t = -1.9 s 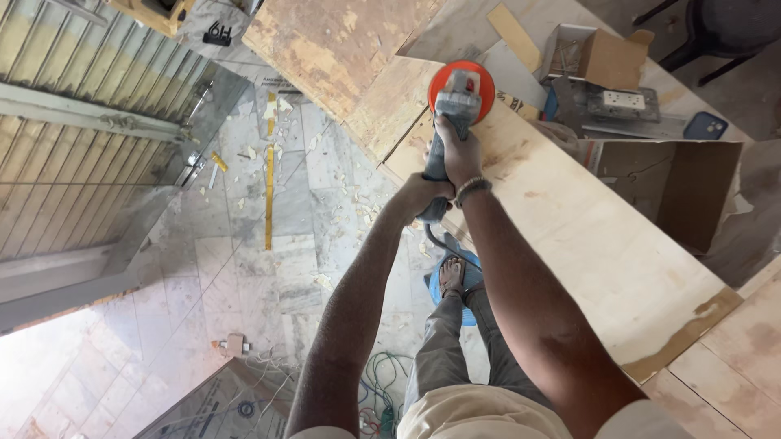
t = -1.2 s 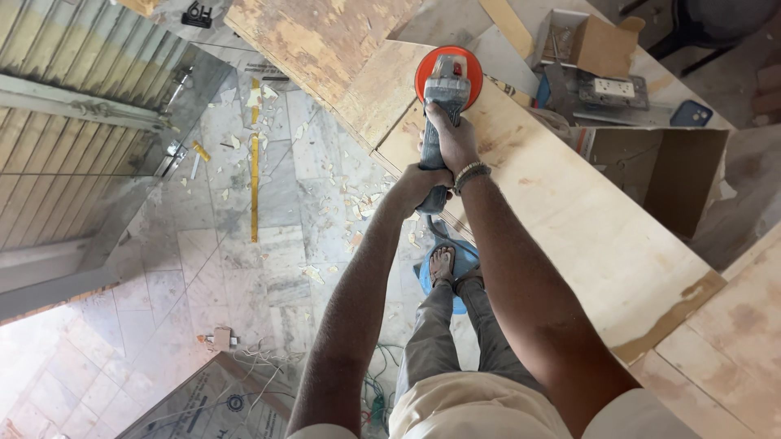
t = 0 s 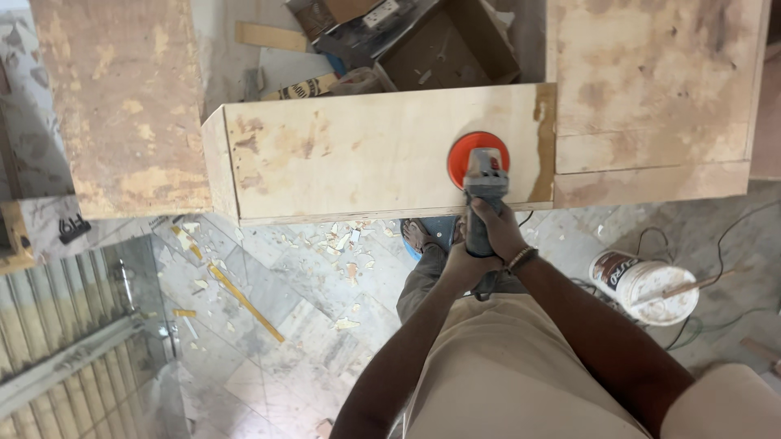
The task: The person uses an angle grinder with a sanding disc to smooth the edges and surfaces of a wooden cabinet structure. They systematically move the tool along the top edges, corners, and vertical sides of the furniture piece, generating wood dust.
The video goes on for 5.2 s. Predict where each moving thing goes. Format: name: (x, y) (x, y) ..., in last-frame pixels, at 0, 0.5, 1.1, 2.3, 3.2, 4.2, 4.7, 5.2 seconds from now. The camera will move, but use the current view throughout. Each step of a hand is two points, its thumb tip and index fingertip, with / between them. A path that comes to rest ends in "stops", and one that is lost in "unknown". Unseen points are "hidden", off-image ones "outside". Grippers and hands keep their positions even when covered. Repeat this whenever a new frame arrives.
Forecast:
angle grinder with orange sanding disc: (484, 191) (548, 207) (428, 199) (634, 224) (574, 272) (508, 184) (513, 186) (537, 183)
left hand: (500, 263)/(494, 251) (537, 274)/(522, 267) (468, 259)/(466, 250) (576, 267)/(568, 234) (534, 295)/(539, 262) (502, 215)/(499, 189) (501, 222)/(497, 194) (509, 216)/(506, 187)
right hand: (475, 201)/(469, 208) (544, 207)/(531, 211) (422, 215)/(426, 215) (618, 240)/(608, 220) (556, 279)/(563, 266) (483, 199)/(498, 185) (487, 199)/(502, 183) (512, 196)/(524, 180)

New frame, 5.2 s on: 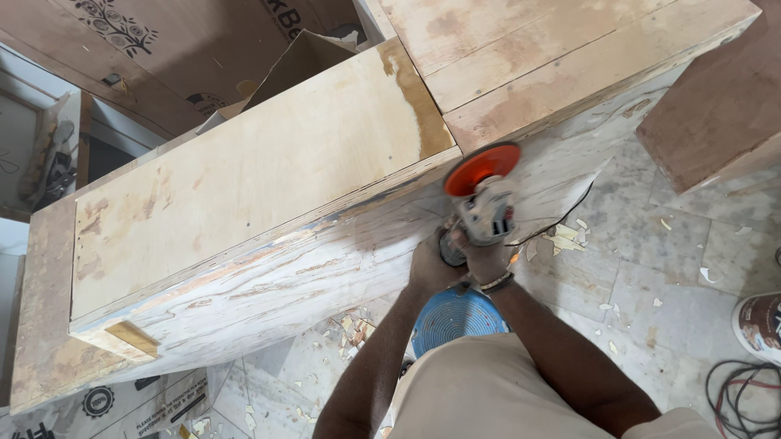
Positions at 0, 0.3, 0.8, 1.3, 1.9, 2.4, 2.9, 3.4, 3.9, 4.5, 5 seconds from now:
angle grinder with orange sanding disc: (481, 210) (485, 206) (493, 202) (488, 199) (551, 177) (480, 209) (504, 192) (553, 168) (593, 146) (624, 137) (571, 156)
left hand: (472, 267)/(453, 233) (476, 265)/(455, 228) (482, 259)/(461, 223) (484, 253)/(461, 217) (510, 243)/(494, 207) (472, 258)/(452, 222) (487, 251)/(466, 216) (514, 235)/(496, 202) (546, 216)/(530, 186) (571, 208)/(556, 179) (538, 222)/(518, 191)
right hand: (451, 234)/(461, 211) (457, 229)/(468, 206) (467, 223)/(476, 200) (460, 224)/(471, 199) (528, 193)/(529, 177) (455, 232)/(466, 207) (477, 216)/(485, 192) (528, 191)/(526, 176) (571, 165)/(565, 154) (604, 155)/(598, 143) (549, 178)/(548, 161)

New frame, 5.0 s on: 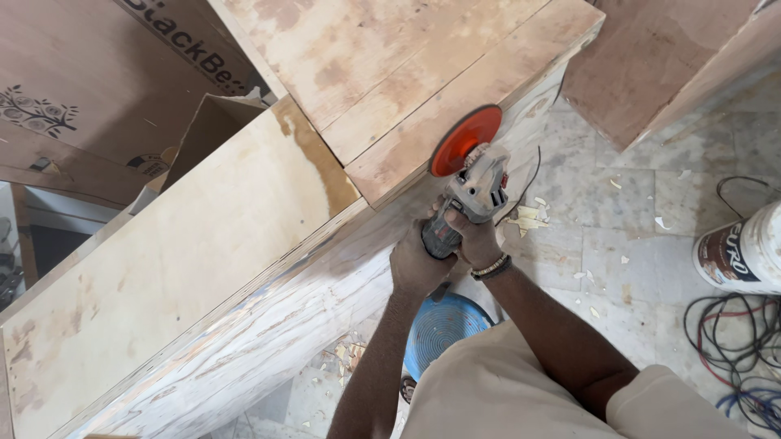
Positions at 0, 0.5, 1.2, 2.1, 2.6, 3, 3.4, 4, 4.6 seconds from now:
angle grinder with orange sanding disc: (470, 184) (523, 146) (626, 118) (530, 161) (573, 128) (569, 125) (561, 133) (715, 101) (732, 16)
left hand: (454, 255)/(430, 226) (496, 223)/(472, 190) (569, 199)/(550, 164) (521, 225)/(490, 199) (554, 202)/(522, 172) (553, 205)/(521, 175) (559, 210)/(521, 183) (633, 163)/(611, 147) (564, 111)/(557, 110)
right hand: (449, 214)/(449, 193) (502, 175)/(501, 154) (606, 140)/(593, 127) (516, 192)/(513, 170) (559, 158)/(551, 141) (555, 153)/(546, 142) (549, 166)/(545, 145) (703, 117)/(689, 106) (737, 33)/(705, 36)

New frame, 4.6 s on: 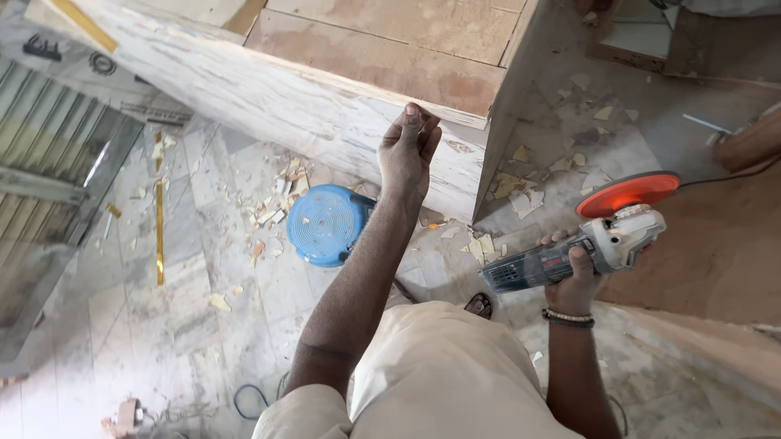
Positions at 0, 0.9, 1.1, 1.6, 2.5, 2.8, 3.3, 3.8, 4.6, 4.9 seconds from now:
angle grinder with orange sanding disc: (598, 244) (619, 275) (603, 272) (475, 207) (422, 149) (398, 141) (401, 129) (375, 118) (380, 117) (376, 122)
left hand: (411, 111)/(420, 112) (497, 155)/(500, 158) (476, 146)/(483, 150) (401, 244)/(417, 200) (388, 192)/(392, 160) (377, 184)/(383, 147) (362, 166)/(372, 128) (346, 143)/(357, 112) (355, 135)/(362, 107) (346, 147)/(358, 119)
right hand: (573, 251)/(576, 233) (600, 285)/(597, 264) (585, 282)/(583, 263) (437, 210)/(457, 197) (381, 159)/(401, 147) (361, 155)/(385, 140) (356, 124)/(384, 114) (337, 119)/(368, 105) (339, 109)/(371, 98) (337, 122)/(364, 114)

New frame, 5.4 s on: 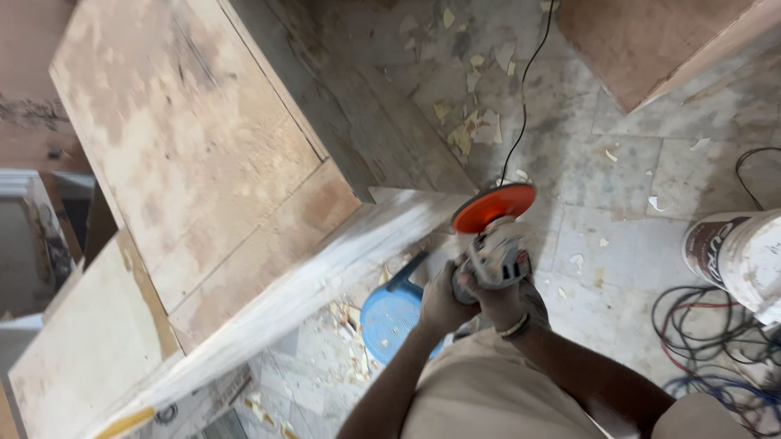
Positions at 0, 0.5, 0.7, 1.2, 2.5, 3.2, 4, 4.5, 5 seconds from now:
angle grinder with orange sanding disc: (492, 250) (492, 243) (444, 279) (343, 307) (523, 375) (312, 385) (221, 391) (210, 388) (194, 392)
left hand: (486, 303)/(463, 264) (479, 299)/(457, 262) (456, 330)/(430, 288) (389, 344)/(365, 325) (484, 416)/(458, 382) (341, 416)/(300, 385) (249, 428)/(220, 393) (231, 421)/(206, 392) (209, 438)/(203, 401)
right hand: (462, 278)/(473, 250) (458, 281)/(466, 247) (431, 333)/(431, 285) (422, 189)/(399, 140) (518, 403)/(515, 355) (301, 428)/(290, 400) (212, 422)/(209, 396) (190, 428)/(197, 391) (176, 432)/(187, 390)

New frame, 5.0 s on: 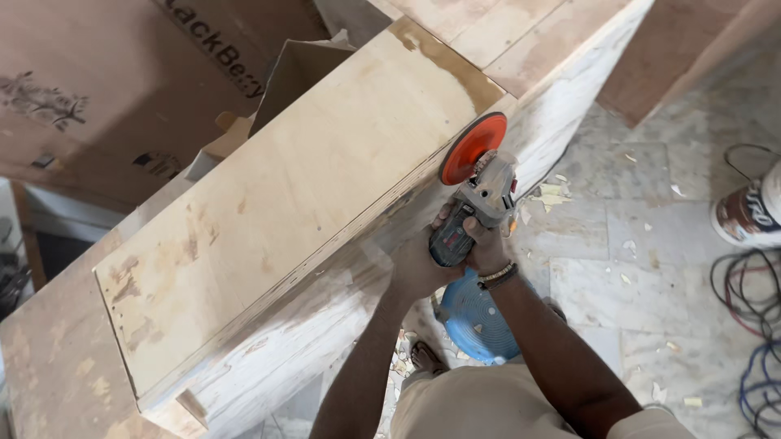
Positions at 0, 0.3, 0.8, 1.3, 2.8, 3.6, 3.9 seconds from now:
angle grinder with orange sanding disc: (476, 193) (466, 198) (468, 198) (419, 218) (478, 188) (469, 192) (497, 176)
left hand: (460, 271)/(443, 237) (450, 272)/(435, 235) (452, 274)/(430, 235) (418, 290)/(405, 255) (459, 263)/(439, 229) (452, 264)/(436, 232) (477, 252)/(456, 222)
right hand: (469, 223)/(456, 199) (450, 229)/(441, 202) (455, 221)/(448, 203) (396, 255)/(399, 228) (460, 214)/(456, 193) (451, 223)/(447, 197) (486, 198)/(474, 181)

